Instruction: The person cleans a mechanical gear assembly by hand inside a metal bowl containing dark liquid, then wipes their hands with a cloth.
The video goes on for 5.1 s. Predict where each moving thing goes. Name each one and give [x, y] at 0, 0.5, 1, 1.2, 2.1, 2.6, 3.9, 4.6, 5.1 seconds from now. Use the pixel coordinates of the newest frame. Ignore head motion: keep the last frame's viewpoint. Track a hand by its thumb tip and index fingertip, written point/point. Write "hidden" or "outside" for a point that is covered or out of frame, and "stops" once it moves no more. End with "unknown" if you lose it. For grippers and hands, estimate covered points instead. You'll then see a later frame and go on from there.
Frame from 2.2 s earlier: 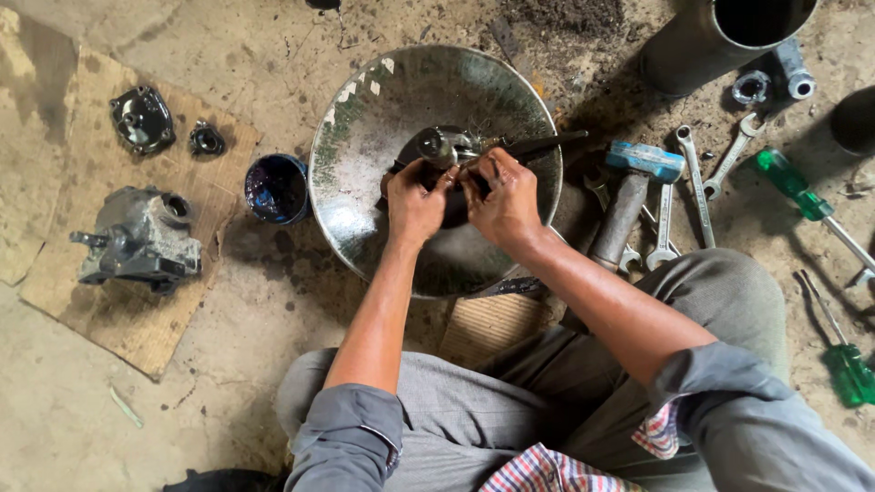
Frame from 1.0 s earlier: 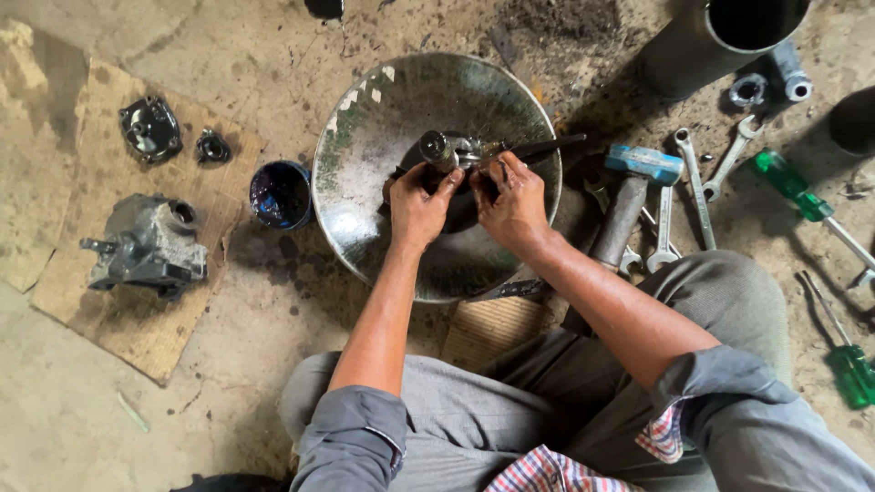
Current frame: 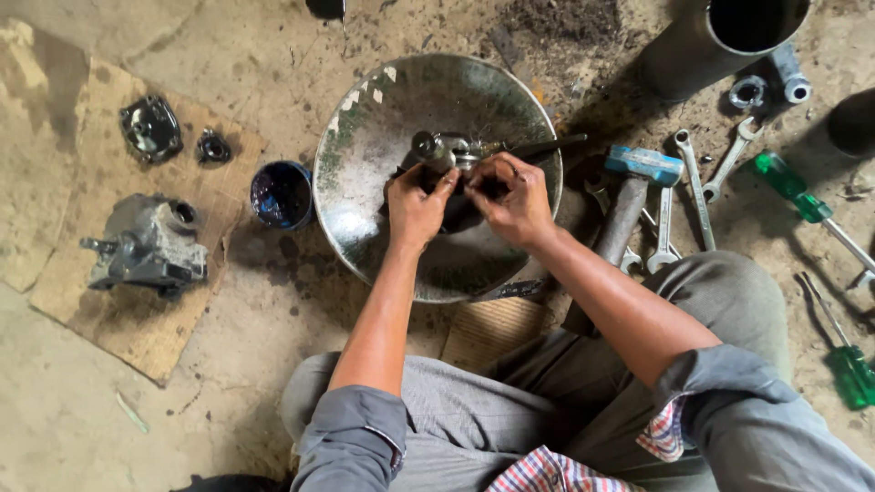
metal gear shaft assembly: [448, 152] [432, 151] [436, 158] [438, 153] [432, 162] [428, 161] [465, 166] [403, 162] [433, 177]
small dark oil-soaked rag: [487, 184] [474, 180] [484, 178] [474, 188] [465, 165] [461, 209] [474, 209] [470, 198] [464, 149]
left hand: [455, 173]/[447, 166] [443, 169]/[437, 165] [440, 170]/[435, 166] [447, 172]/[441, 166] [434, 173]/[432, 171] [419, 162]/[416, 157] [426, 171]/[432, 137] [413, 204]/[411, 203] [432, 209]/[411, 201]
right hand: [472, 191]/[477, 178] [470, 191]/[466, 167] [483, 185]/[471, 164] [472, 194]/[464, 170] [473, 173]/[468, 157] [475, 234]/[457, 206] [495, 230]/[466, 199] [500, 221]/[466, 188] [481, 167]/[468, 130]

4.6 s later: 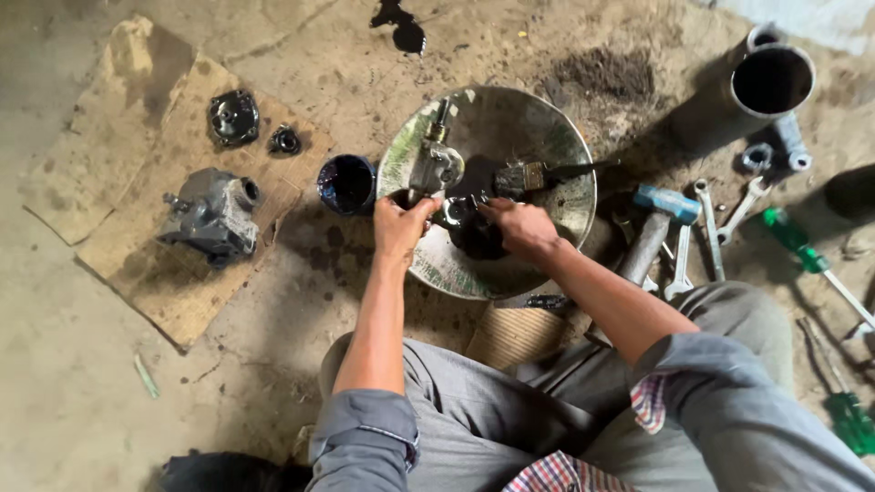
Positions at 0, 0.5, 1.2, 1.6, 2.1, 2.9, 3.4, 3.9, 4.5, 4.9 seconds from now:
metal gear shaft assembly: [432, 169] [458, 185] [468, 174] [473, 188] [469, 192] [490, 200] [439, 155] [452, 157] [464, 171] [461, 168]
small dark oil-soaked rag: [484, 215] [486, 163] [490, 149] [500, 184] [499, 188] [547, 182] [503, 214] [506, 187] [445, 159] [440, 195]
left hand: [436, 207]/[433, 208] [453, 213]/[433, 206] [449, 199]/[431, 185] [450, 206]/[436, 180] [431, 199]/[431, 179] [432, 185]/[437, 178] [433, 175]/[403, 165] [434, 179]/[418, 177] [437, 172]/[443, 182] [444, 175]/[438, 177]
right hand: [509, 238]/[482, 205] [505, 175]/[497, 144] [528, 155]/[495, 115] [512, 216]/[521, 200] [523, 202]/[535, 190] [537, 184]/[537, 184] [509, 236]/[506, 186] [512, 203]/[504, 177] [460, 164]/[441, 155] [453, 196]/[437, 182]

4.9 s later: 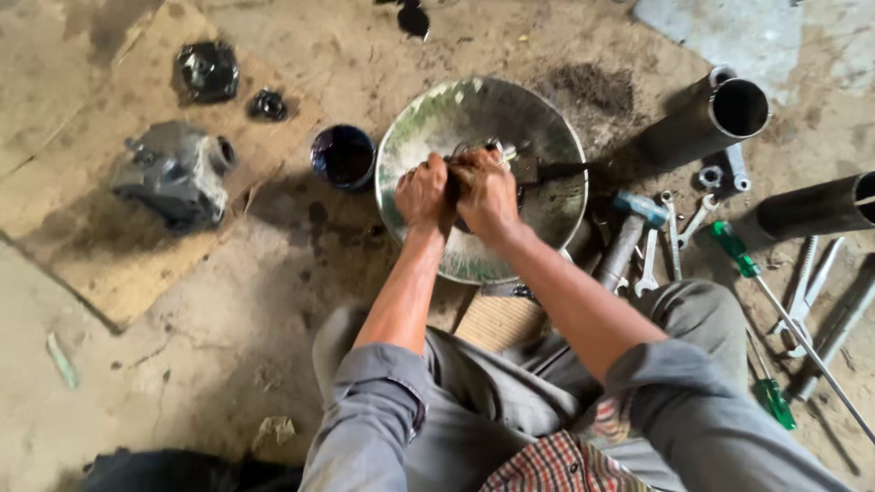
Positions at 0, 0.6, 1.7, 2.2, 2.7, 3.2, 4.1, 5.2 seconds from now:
dark-handled paintbrush: [550, 171] [550, 171] [550, 171] [550, 171] [547, 147] [589, 106] [567, 124] [482, 153]
small dark oil-soaked rag: [459, 179] [513, 182] [493, 162] [535, 186] [505, 203] stops
left hand: [446, 165]/[438, 167] [429, 156]/[428, 138] [434, 170]/[434, 160] [415, 169]/[413, 148] [416, 168]/[413, 145] [417, 165]/[410, 141] [414, 165]/[407, 143] [419, 175]/[419, 162]
right hand: [461, 184]/[450, 168] [511, 209]/[504, 185] [497, 188]/[490, 178] [547, 158]/[553, 168] [542, 144]/[562, 160] [595, 105]/[605, 93] [564, 120]/[574, 110] [483, 157]/[487, 148]

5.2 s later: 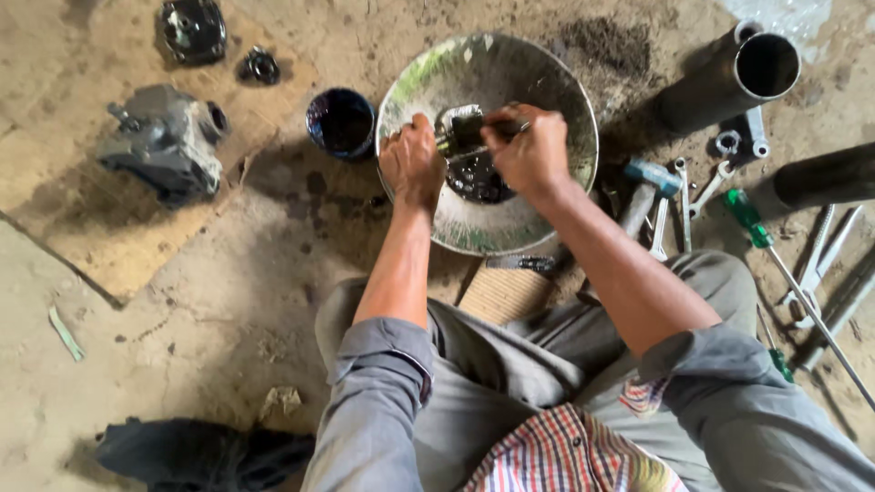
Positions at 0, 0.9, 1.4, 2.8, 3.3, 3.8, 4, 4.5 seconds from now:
metal gear shaft assembly: [455, 134] [458, 134] [456, 143] [461, 134] [458, 141] [464, 164] [463, 161] [460, 152]
dark-handled paintbrush: [492, 128] [487, 131] [538, 153] [495, 128] [527, 153] [495, 135] [483, 135] [550, 107]
left hand: [422, 151]/[422, 137] [426, 146]/[428, 144] [417, 150]/[415, 138] [424, 145]/[427, 135] [421, 152]/[419, 145] [428, 163]/[423, 158] [430, 166]/[425, 157] [418, 158]/[419, 148]
right hand: [491, 132]/[495, 122] [485, 136]/[489, 126] [530, 150]/[537, 136] [488, 134]/[489, 119] [538, 151]/[543, 139] [486, 145]/[476, 125] [478, 141]/[473, 121] [520, 122]/[526, 106]

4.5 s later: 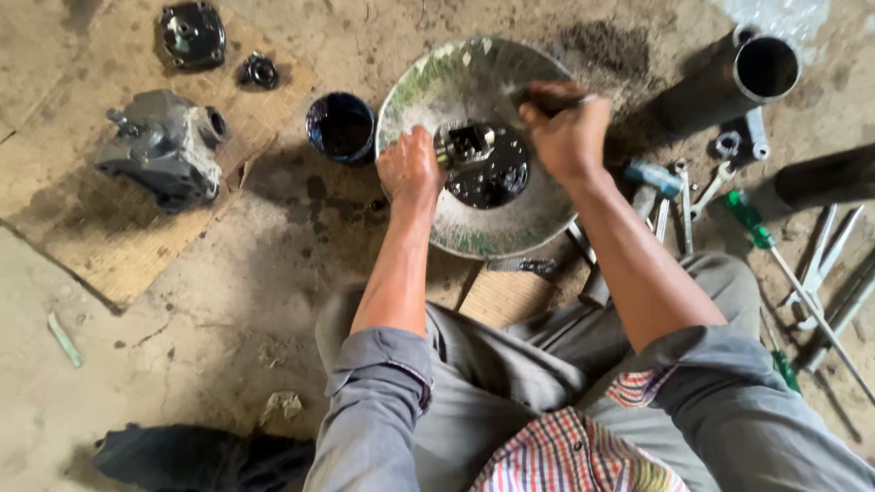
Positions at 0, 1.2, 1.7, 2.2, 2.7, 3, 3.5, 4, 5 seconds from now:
metal gear shaft assembly: [461, 146] [454, 122] [439, 139] [443, 135] [442, 131] [441, 131] [447, 136] [447, 134] [444, 115]
dark-handled paintbrush: [551, 98] [537, 148] [547, 155] [529, 145] [517, 142] [542, 157] [506, 137] [527, 149] [513, 138]
left hand: [419, 152]/[420, 143] [470, 154]/[463, 153] [461, 165]/[456, 162] [460, 165]/[457, 163] [460, 156]/[460, 158] [460, 151]/[463, 157] [453, 160]/[462, 166] [453, 151]/[458, 160] [461, 151]/[462, 152]
right hand: [521, 115]/[527, 99] [539, 163]/[547, 144] [519, 146]/[529, 124] [522, 134]/[529, 114] [506, 151]/[515, 129] [524, 157]/[533, 132] [491, 156]/[498, 144] [520, 153]/[525, 139] [505, 150]/[514, 134]

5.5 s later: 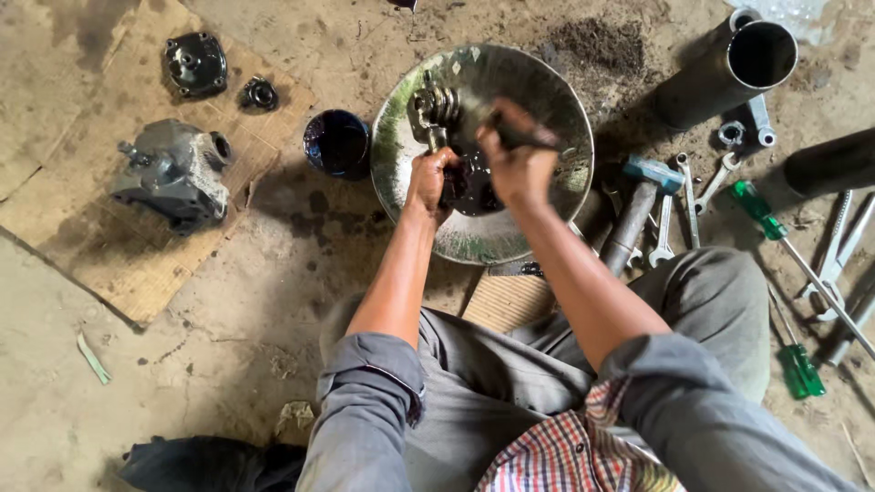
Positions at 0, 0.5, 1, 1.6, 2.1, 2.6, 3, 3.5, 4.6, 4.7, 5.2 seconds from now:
metal gear shaft assembly: [435, 123] [438, 129] [478, 124] [479, 140] [465, 134] [450, 132] [446, 142] [431, 120] [446, 133] [449, 134] [459, 122]
dark-handled paintbrush: [510, 127] [515, 159] [586, 173] [586, 173] [544, 158] [587, 111] [537, 118] [540, 133] stops
small dark oil-soaked rag: [502, 192] [502, 192] [502, 192] [502, 192] [502, 192] [502, 192] [511, 178] [518, 167] [471, 227] stops
left hand: [454, 154]/[458, 159] [453, 160]/[456, 160] [476, 191]/[486, 187] [482, 182]/[473, 166] [457, 161]/[446, 150] [444, 162]/[431, 152] [436, 165]/[424, 155] [421, 156]/[413, 155] [451, 168]/[441, 158] [454, 175]/[447, 162] [465, 157]/[460, 165]
right hand: [490, 131]/[503, 104] [501, 167]/[509, 142] [524, 149]/[525, 135] [529, 139]/[523, 152] [536, 168]/[549, 146] [571, 115]/[584, 106] [534, 110]/[542, 111] [530, 145]/[526, 143] [470, 104]/[452, 96] [466, 124]/[456, 103] [480, 141]/[499, 112]

